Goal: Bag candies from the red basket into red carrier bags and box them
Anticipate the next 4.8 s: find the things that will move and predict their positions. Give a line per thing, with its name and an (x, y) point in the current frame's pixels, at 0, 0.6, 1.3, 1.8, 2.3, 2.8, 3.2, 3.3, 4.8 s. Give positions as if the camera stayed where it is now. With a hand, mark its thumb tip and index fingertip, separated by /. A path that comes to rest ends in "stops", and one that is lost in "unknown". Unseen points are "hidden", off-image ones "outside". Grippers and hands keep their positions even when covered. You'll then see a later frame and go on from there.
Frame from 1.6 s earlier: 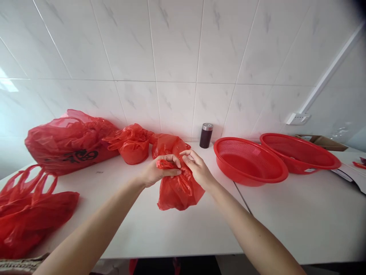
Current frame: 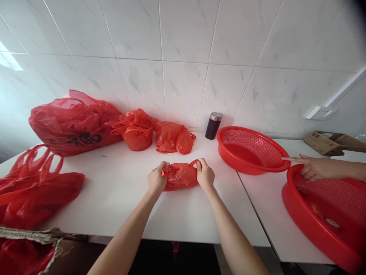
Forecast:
red carrier bag with candies: (181, 176) (181, 173) (181, 172) (194, 178) (180, 183) (86, 185) outside outside hidden
left hand: (167, 165)/(169, 168) (169, 163)/(169, 164) (164, 165)/(166, 167) (188, 170)/(189, 165) (180, 170)/(174, 167) (93, 169)/(95, 157) outside outside outside
right hand: (199, 162)/(196, 164) (196, 163)/(196, 164) (206, 162)/(204, 161) (208, 161)/(210, 157) (188, 169)/(189, 165) (185, 171)/(187, 168) (103, 219)/(107, 210) (65, 245)/(64, 230) (56, 250)/(62, 240)

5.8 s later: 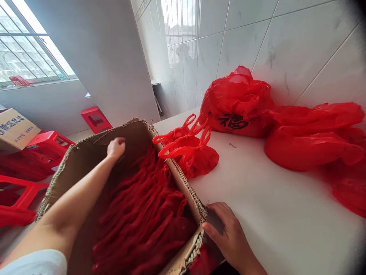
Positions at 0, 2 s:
left hand: (134, 132)/(134, 133) (129, 152)/(129, 148)

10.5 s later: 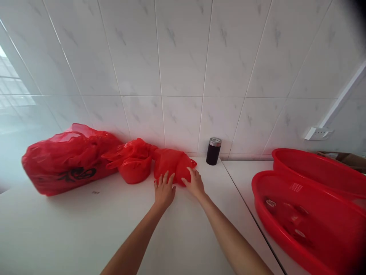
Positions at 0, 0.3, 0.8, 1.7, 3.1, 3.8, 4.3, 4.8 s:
flat red carrier bag: (170, 165) (170, 166) (176, 171) (173, 180) (166, 166) stops
crumpled red carrier bag: (185, 170) (200, 160) (207, 180) stops
thin red carrier bag: hidden hidden hidden (205, 165) (201, 165) (209, 148) (206, 204) (199, 210)
left hand: (173, 186)/(173, 174) (161, 167)/(150, 163) (164, 168)/(165, 168) (159, 164)/(163, 164) (174, 180)/(175, 176) (198, 172)/(199, 164) (172, 177)/(176, 176) (186, 201)/(185, 199)
right hand: (185, 180)/(187, 170) (210, 175)/(208, 170) (180, 167)/(179, 164) (201, 164)/(203, 158) (213, 177)/(212, 176) (229, 150)/(224, 150) (215, 187)/(218, 187) (231, 191)/(231, 188)

